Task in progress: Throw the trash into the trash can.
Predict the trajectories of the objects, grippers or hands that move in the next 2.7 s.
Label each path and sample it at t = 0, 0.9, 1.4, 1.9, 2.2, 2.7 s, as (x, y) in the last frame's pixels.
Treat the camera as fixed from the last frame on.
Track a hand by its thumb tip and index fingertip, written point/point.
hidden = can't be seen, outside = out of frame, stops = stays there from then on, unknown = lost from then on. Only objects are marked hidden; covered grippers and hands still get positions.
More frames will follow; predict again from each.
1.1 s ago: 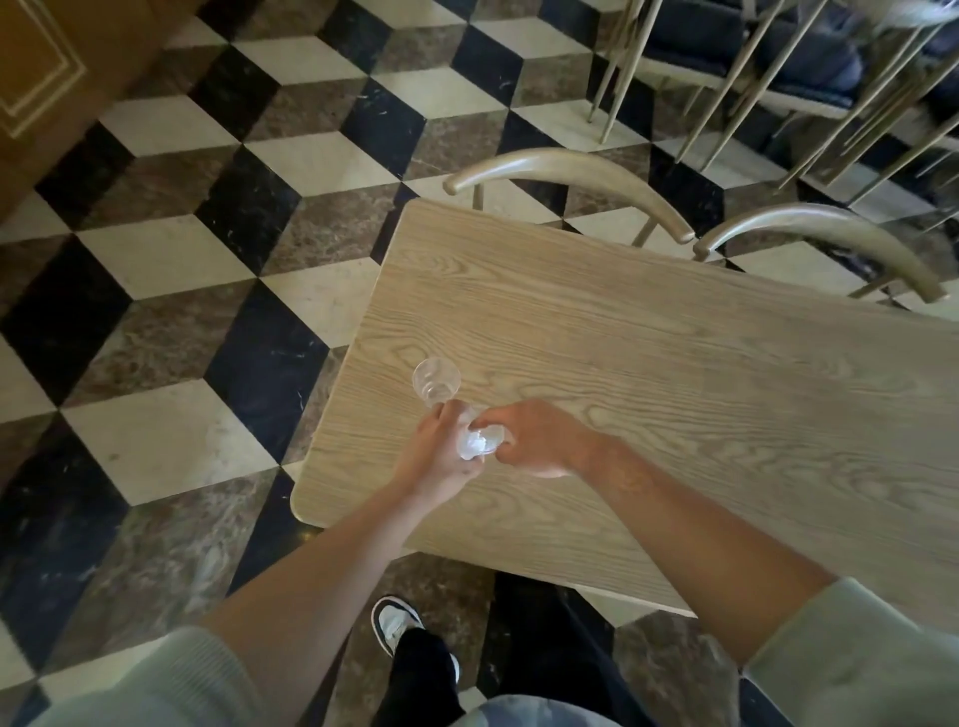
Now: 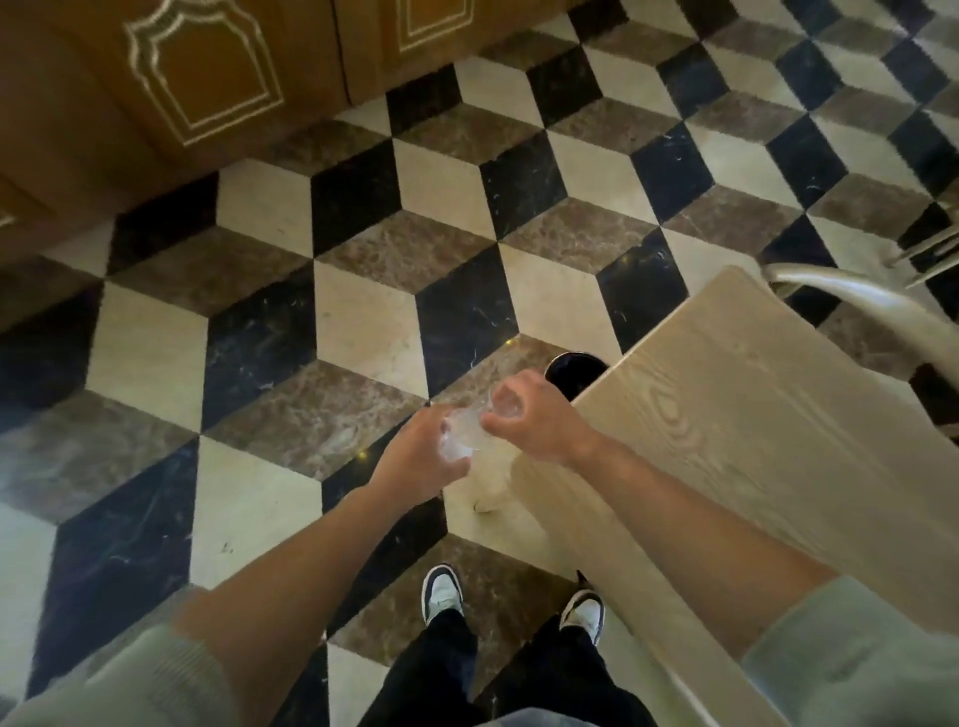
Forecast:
clear plastic cup: (502, 405) (463, 248) (593, 214) (643, 255) (629, 257) (628, 233)
crumpled white tissue: (456, 441) (442, 268) (568, 215) (623, 247) (615, 249) (627, 232)
left hand: (479, 455)/(463, 420) (451, 280)/(455, 250) (573, 224)/(597, 198) (588, 191)/(596, 201) (602, 194)/(602, 202) (598, 195)/(599, 205)
right hand: (482, 417)/(492, 407) (447, 271)/(445, 265) (582, 208)/(592, 212) (631, 253)/(682, 267) (617, 254)/(649, 269) (623, 259)/(667, 285)

